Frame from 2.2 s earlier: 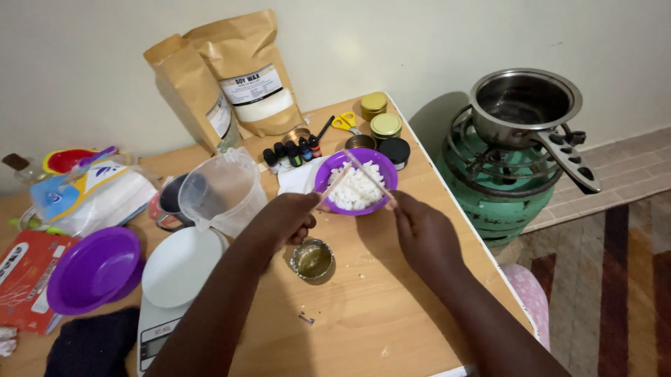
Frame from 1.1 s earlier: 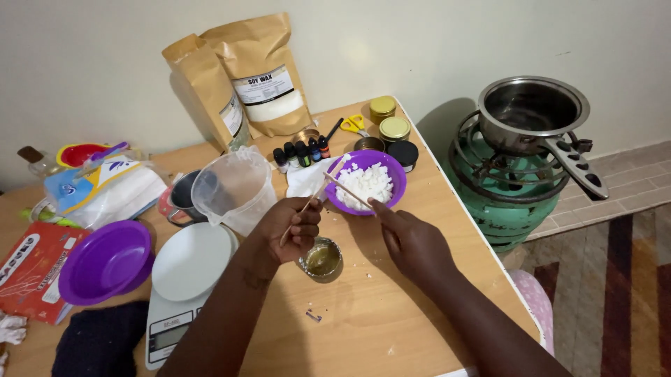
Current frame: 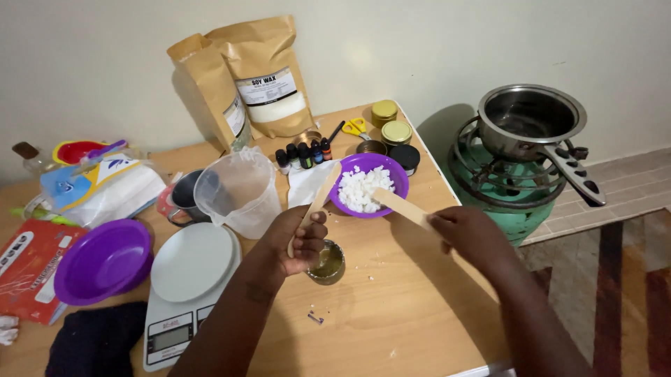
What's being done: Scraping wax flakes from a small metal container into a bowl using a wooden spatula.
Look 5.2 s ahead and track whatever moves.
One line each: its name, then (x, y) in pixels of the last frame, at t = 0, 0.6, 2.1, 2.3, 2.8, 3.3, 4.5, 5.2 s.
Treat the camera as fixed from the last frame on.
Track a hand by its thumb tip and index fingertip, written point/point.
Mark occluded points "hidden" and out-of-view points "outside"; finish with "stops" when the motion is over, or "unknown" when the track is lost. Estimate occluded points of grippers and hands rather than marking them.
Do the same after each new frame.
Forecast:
wooden spatula: (416, 215) (448, 215) (380, 197) stops
wooden spatula: (315, 208) (288, 212) (339, 245) (361, 218) (358, 283) (336, 293) (340, 286) (328, 297)
small gold metal tin: (326, 263) (326, 263) (326, 263) (323, 266) (316, 264) (309, 260) stops
left hand: (320, 211)/(313, 216) (295, 218)/(287, 225) (305, 269)/(299, 252) (334, 301)/(301, 237) (325, 281)/(307, 239) (323, 282)/(303, 235) (311, 274)/(291, 235) (317, 278)/(294, 236)
right hand: (431, 221)/(427, 229) (470, 221)/(474, 239) (342, 288)/(338, 287) (376, 223)/(383, 195) (364, 294)/(374, 274) (338, 317)/(342, 313) (353, 298)/(329, 274) (344, 314)/(322, 297)

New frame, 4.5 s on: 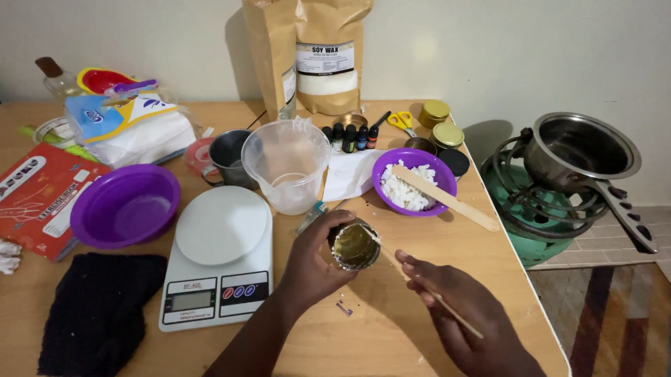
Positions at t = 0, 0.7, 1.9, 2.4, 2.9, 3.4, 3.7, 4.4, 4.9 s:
wooden spatula: (419, 283) (402, 292) (404, 243) (416, 271) (410, 292) (407, 301) (420, 294) (375, 293) (369, 293)
small gold metal tin: (354, 245) (356, 247) (358, 255) (358, 249) (353, 244) (350, 241) (351, 245) (345, 238) (342, 238)
left hand: (364, 262)/(352, 217) (367, 267)/(353, 219) (352, 276)/(366, 230) (358, 267)/(361, 225) (358, 262)/(354, 220) (354, 262)/(350, 216) (362, 268)/(346, 223) (358, 265)/(326, 220) (364, 260)/(325, 227)
right hand: (432, 298)/(410, 268) (418, 313)/(395, 291) (411, 236)/(393, 247) (428, 274)/(400, 256) (427, 304)/(406, 283) (423, 317)/(406, 303) (434, 296)/(412, 301) (379, 320)/(368, 294) (367, 322)/(359, 288)

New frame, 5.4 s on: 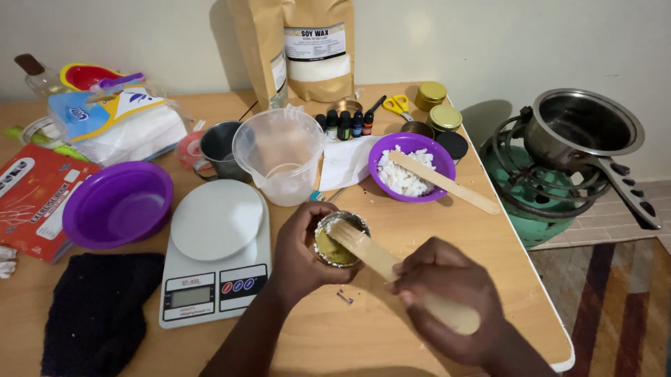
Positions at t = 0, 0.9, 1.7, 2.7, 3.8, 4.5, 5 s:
wooden spatula: (398, 274) (482, 252) (382, 278) (395, 266) (389, 269) (387, 258) (378, 282)
small gold metal tin: (341, 240) (317, 206) (327, 230) (324, 231) (320, 228) (314, 230) (314, 235)
left hand: (362, 267)/(334, 214) (296, 220)/(322, 189) (315, 202)/(328, 223) (316, 208)/(325, 224) (307, 210)/(322, 215) (298, 217)/(319, 208) (300, 221)/(324, 211)
right hand: (405, 293)/(391, 290) (553, 279)/(544, 227) (384, 306)/(367, 287) (406, 281)/(383, 264) (406, 294)/(383, 272) (411, 251)/(391, 248) (382, 303)/(364, 274)

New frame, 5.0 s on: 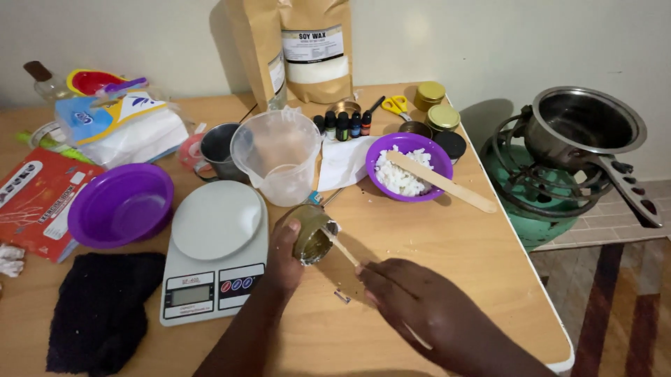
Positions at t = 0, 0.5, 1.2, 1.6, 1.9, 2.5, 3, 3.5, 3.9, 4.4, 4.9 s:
wooden spatula: (371, 281) (373, 267) (384, 297) (401, 270) (388, 269) (385, 251) (391, 250) (424, 254) (411, 280) (376, 277) (372, 275)
small gold metal tin: (311, 235) (306, 233) (308, 239) (313, 243) (309, 240) (294, 206) (301, 220) (324, 220) (325, 232) stops
left hand: (297, 221)/(322, 212) (287, 226)/(316, 215) (299, 235)/(316, 213) (304, 238)/(324, 221) (298, 234)/(322, 220) (262, 198)/(302, 197) (277, 196)/(309, 200) (306, 204)/(331, 209) (318, 210)/(327, 229) stops
right hand: (375, 301)/(358, 273) (392, 259)/(372, 254) (398, 311)/(374, 289) (412, 258)/(390, 258) (412, 258)/(390, 257) (428, 261)/(409, 251) (434, 258)/(415, 248) (456, 252)/(437, 247) (425, 301)/(408, 283) (381, 300)/(365, 272) (379, 292)/(364, 264)

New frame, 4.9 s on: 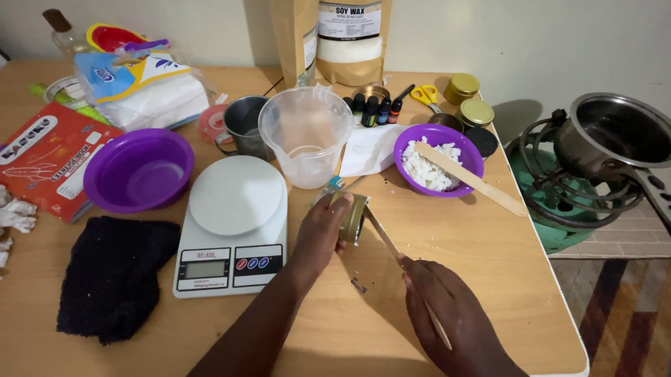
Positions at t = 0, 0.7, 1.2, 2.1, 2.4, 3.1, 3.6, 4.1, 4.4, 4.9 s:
wooden spatula: (405, 270) (400, 276) (440, 261) (421, 264) (437, 232) (410, 281) (426, 277) (415, 293) (424, 284) (413, 271)
small gold metal tin: (351, 218) (354, 219) (348, 217) (358, 221) (351, 221) (350, 221) (342, 219) (341, 224) (335, 216) (346, 225)
left hand: (347, 196)/(351, 213) (352, 200)/(355, 216) (338, 192)/(343, 216) (355, 209)/(356, 214) (338, 204)/(349, 207) (336, 200)/(345, 219) (322, 199)/(343, 208) (321, 207)/(350, 202) (313, 198)/(342, 194) (330, 210)/(356, 204)
right hand: (410, 288)/(397, 258) (399, 283)/(385, 252) (450, 255)/(430, 249) (412, 250)/(393, 247) (448, 215)/(429, 218) (422, 317)/(399, 274) (440, 280)/(417, 266) (424, 294)/(402, 280) (433, 288)/(417, 264) (405, 259)/(383, 251)

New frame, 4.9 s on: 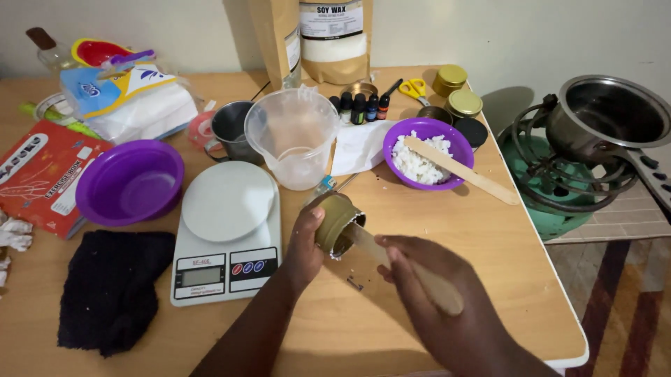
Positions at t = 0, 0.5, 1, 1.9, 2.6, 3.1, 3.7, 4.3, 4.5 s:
wooden spatula: (402, 267) (405, 261) (388, 265) (439, 249) (382, 296) (455, 252) (420, 264) (432, 232) (439, 232)
small gold metal tin: (338, 224) (321, 216) (323, 217) (329, 216) (342, 223) (337, 221) (333, 221) (327, 215) (335, 213)
left hand: (320, 210)/(346, 203) (290, 197)/(331, 192) (299, 196)/(348, 205) (301, 199)/(331, 194) (327, 202)/(330, 221) (321, 200)/(331, 219) (317, 204)/(335, 201) (306, 190)/(347, 209) (310, 191)/(352, 205)
right hand: (392, 256)/(372, 248) (415, 256)/(398, 243) (399, 262)/(376, 252) (459, 240)/(435, 230) (421, 373)/(384, 329) (468, 253)/(451, 250) (435, 254)/(413, 252) (469, 232)/(448, 225) (476, 236)/(455, 225)

